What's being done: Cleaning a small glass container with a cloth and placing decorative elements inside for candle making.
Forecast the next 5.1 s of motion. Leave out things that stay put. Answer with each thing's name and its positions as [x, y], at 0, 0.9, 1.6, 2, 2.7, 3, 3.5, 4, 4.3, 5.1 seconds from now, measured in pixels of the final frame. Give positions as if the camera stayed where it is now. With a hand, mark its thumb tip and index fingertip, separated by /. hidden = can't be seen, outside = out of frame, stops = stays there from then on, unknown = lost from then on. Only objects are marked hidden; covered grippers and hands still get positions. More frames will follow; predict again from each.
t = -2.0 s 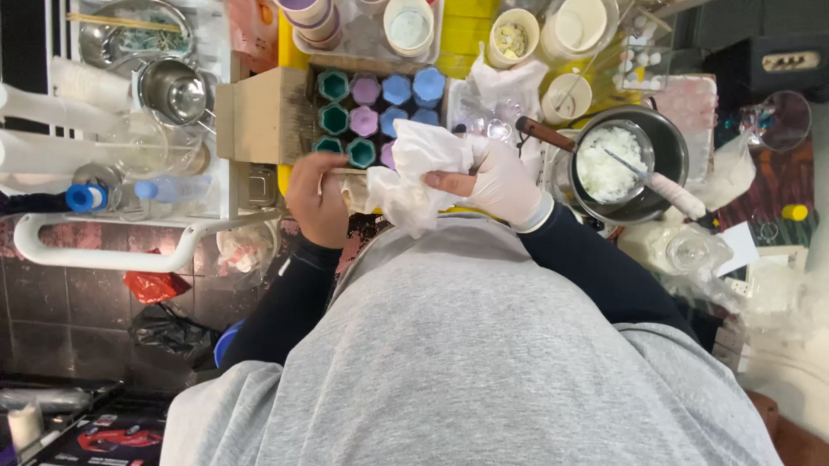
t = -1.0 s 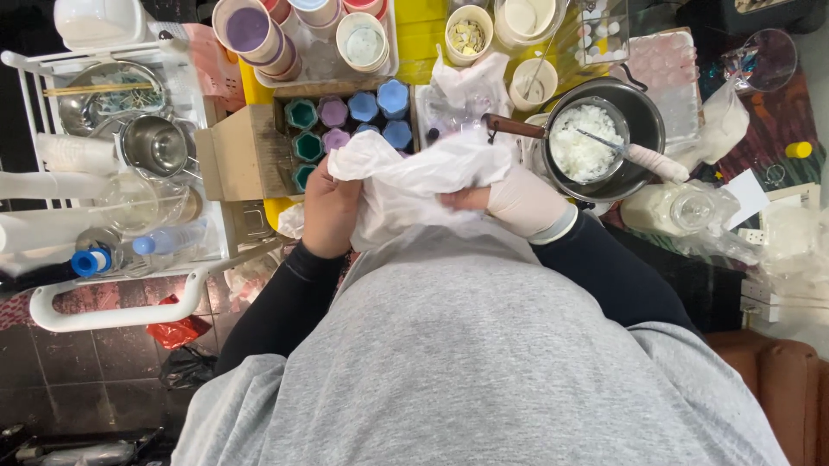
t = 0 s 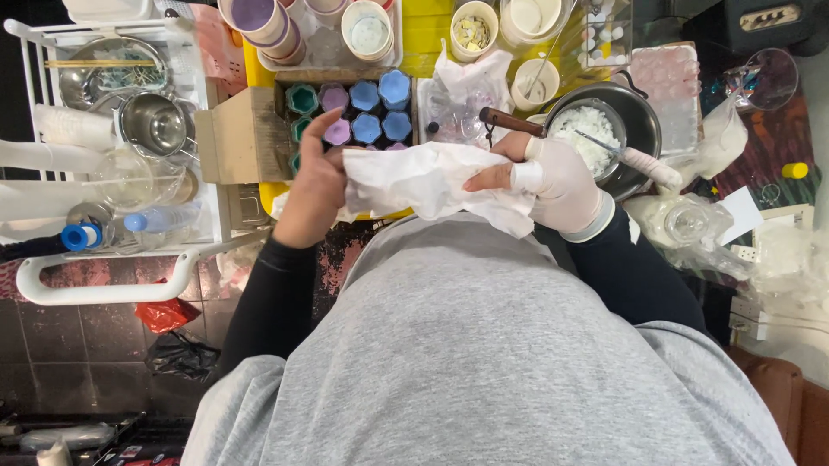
white wiping cloth: [427, 181] [411, 185] [435, 171] [453, 202] [573, 215] [572, 219] [573, 219] [580, 214] [565, 212] [516, 187]
small clear glass container: hidden hidden hidden hidden hidden hidden hidden hidden [417, 104] [449, 159]
thin black-tipped tool: [433, 128] [433, 128] [433, 128] [433, 128] [425, 97] [423, 89] [424, 84] [425, 80] [425, 77] [515, 105]
left hand: [344, 171]/[337, 116] [373, 133]/[392, 133] [441, 200]/[417, 131] [449, 223]/[428, 196] [415, 105]/[415, 107] [412, 133]/[414, 135] [410, 53]/[409, 64] [411, 48]/[405, 60] [416, 116]/[413, 121] [443, 189]/[436, 181]
right hand: [488, 200]/[469, 187] [438, 233]/[430, 205] [444, 194]/[438, 150] [460, 225]/[458, 163] [581, 205]/[577, 182] [580, 209]/[575, 187] [580, 210]/[577, 188] [585, 207]/[583, 184] [571, 204]/[568, 183] [522, 181]/[514, 152]

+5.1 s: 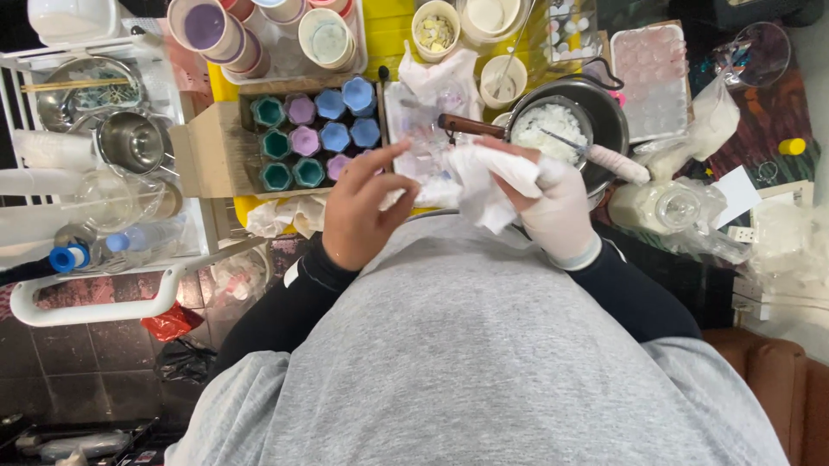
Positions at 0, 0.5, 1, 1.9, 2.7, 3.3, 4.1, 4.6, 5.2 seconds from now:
white wiping cloth: [487, 181] [457, 197] [500, 166] [480, 170] [472, 178] [498, 181] [485, 200] [488, 186] [478, 189]
small clear glass container: [417, 158] [436, 193] [425, 179] [453, 186] [446, 177] [456, 177] [446, 189] [445, 187] [455, 192]
left hand: [414, 189]/[405, 181] [446, 213]/[425, 201] [435, 206]/[405, 147] [456, 213]/[456, 181] [453, 194]/[442, 163] [461, 197]/[452, 171] [463, 202]/[454, 160] [461, 195]/[440, 178] [467, 212]/[453, 189]
right hand: [493, 175]/[482, 146] [444, 196]/[433, 180] [491, 160]/[513, 139] [460, 194]/[466, 179] [464, 188]/[468, 179] [485, 181]/[487, 163] [468, 209]/[488, 195] [481, 191]/[469, 165] [477, 162]/[481, 152]

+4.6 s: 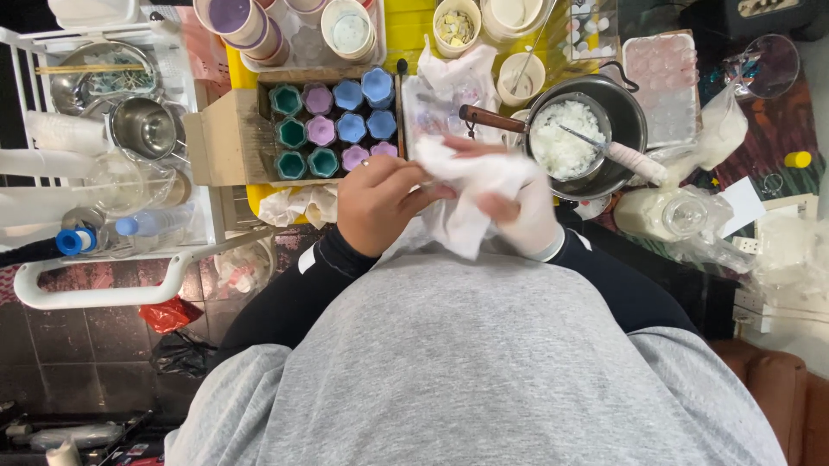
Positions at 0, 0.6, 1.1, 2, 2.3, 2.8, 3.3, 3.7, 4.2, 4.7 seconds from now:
white wiping cloth: [473, 185] [466, 188] [460, 189] [447, 193] [557, 204] [603, 215] [571, 215] stops
small clear glass container: [430, 185] [440, 190] [435, 187] [421, 185] [423, 108] hidden hidden hidden hidden hidden
left hand: [446, 194]/[425, 175] [452, 211]/[438, 187] [443, 201]/[436, 174] [436, 200]/[419, 180] [421, 145]/[422, 104] [423, 86]/[423, 81] [418, 80]/[419, 74] [427, 89]/[435, 80] [431, 78]/[440, 72] [445, 99]/[435, 74]
right hand: [465, 190]/[454, 163] [465, 160]/[470, 151] [454, 183]/[458, 160] [450, 205]/[452, 201] [570, 201]/[547, 197] [625, 211]/[589, 194] [586, 211]/[566, 198] [594, 209]/[568, 203] [593, 210]/[570, 199] [594, 209]/[568, 196]

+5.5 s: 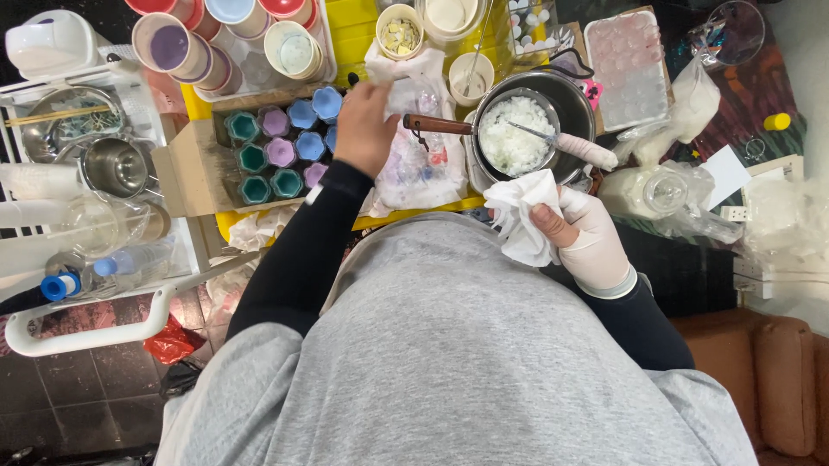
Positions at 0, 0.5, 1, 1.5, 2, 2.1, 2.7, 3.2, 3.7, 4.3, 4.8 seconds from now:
white wiping cloth: [523, 216] [430, 191] [441, 201] [452, 206] [440, 192] [426, 195] [418, 194] [418, 199] [420, 209] [411, 208] [422, 213]
small clear glass container: [386, 114] [398, 199] [406, 203] [424, 217] [406, 193] [404, 192] [399, 202] [396, 208] [397, 216] [390, 210] [400, 216]
left hand: [393, 119]/[389, 81] [404, 224]/[394, 178] [403, 215]/[406, 190] [434, 232]/[424, 198] [407, 228]/[404, 153] [412, 234]/[395, 151] [418, 232]/[372, 144] [417, 231]/[359, 152] [415, 247]/[359, 166] [405, 232]/[355, 159] [408, 241]/[376, 158]
right hand: [536, 208]/[518, 204] [454, 181]/[413, 164] [433, 201]/[432, 198] [442, 207]/[428, 206] [455, 204]/[461, 182] [441, 211]/[418, 192] [436, 217]/[415, 201] [428, 223]/[414, 205] [419, 221]/[415, 214] [414, 228]/[405, 212] [437, 225]/[418, 216]

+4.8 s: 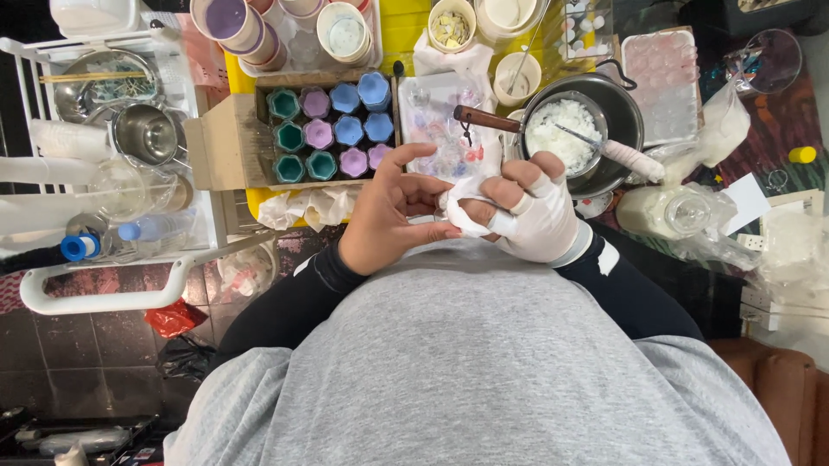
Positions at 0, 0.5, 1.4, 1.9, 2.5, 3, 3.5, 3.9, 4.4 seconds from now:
white wiping cloth: [469, 207] [469, 214] [598, 236] [596, 234] [592, 225] [497, 187] [480, 170] [511, 157] [450, 179]
small clear glass container: [448, 207] [450, 209] [445, 98] hidden hidden hidden hidden hidden hidden
small clear glass container: [468, 95] [468, 95] [468, 95] [470, 96] [450, 99] [457, 179] [445, 171] [426, 155] [428, 173]
left hand: [454, 233]/[430, 148] [455, 243]/[449, 176] [439, 104]/[443, 103] [477, 113]/[470, 97] [458, 100]/[452, 60] [461, 200]/[439, 153] [452, 191]/[442, 167] [428, 176]/[416, 123] [452, 199]/[408, 123]
right hand: [481, 221]/[467, 210] [466, 235]/[466, 220] [584, 243]/[587, 230] [577, 244]/[590, 233] [576, 234]/[575, 212] [489, 202]/[487, 196] [459, 182]/[448, 155] [493, 161]/[494, 148] [453, 203]/[432, 170]

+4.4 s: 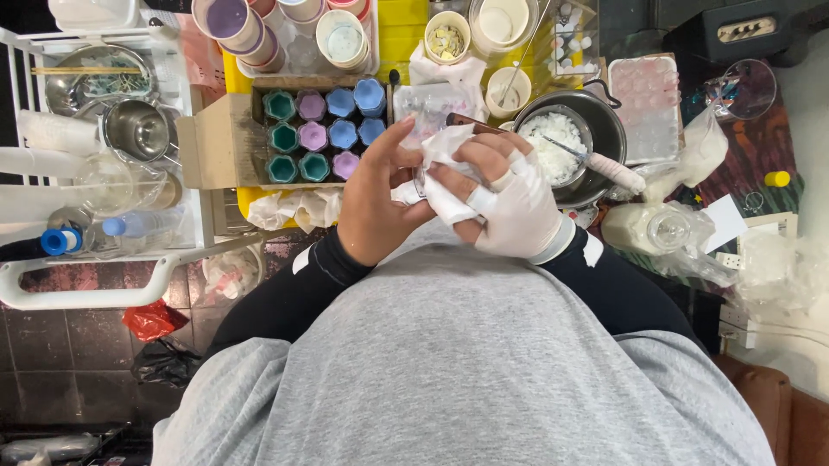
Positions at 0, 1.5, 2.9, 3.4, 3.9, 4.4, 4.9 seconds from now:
white wiping cloth: [448, 181] [454, 188] [449, 195] [446, 195] [442, 192] [505, 206] [614, 248]
small clear glass container: [427, 175] [430, 185] [428, 187] [425, 187] [419, 188] [409, 162] [472, 101]
left hand: [449, 202]/[409, 125] [445, 202]/[437, 151] [432, 206]/[436, 159] [428, 197]/[433, 161] [435, 201]/[424, 165] [424, 171]/[415, 150] [484, 120]/[476, 113]
right hand: [450, 206]/[431, 172] [452, 213]/[448, 201] [442, 206]/[449, 184] [453, 206]/[436, 192] [444, 202]/[429, 185] [497, 211]/[487, 189] [614, 246]/[604, 226]

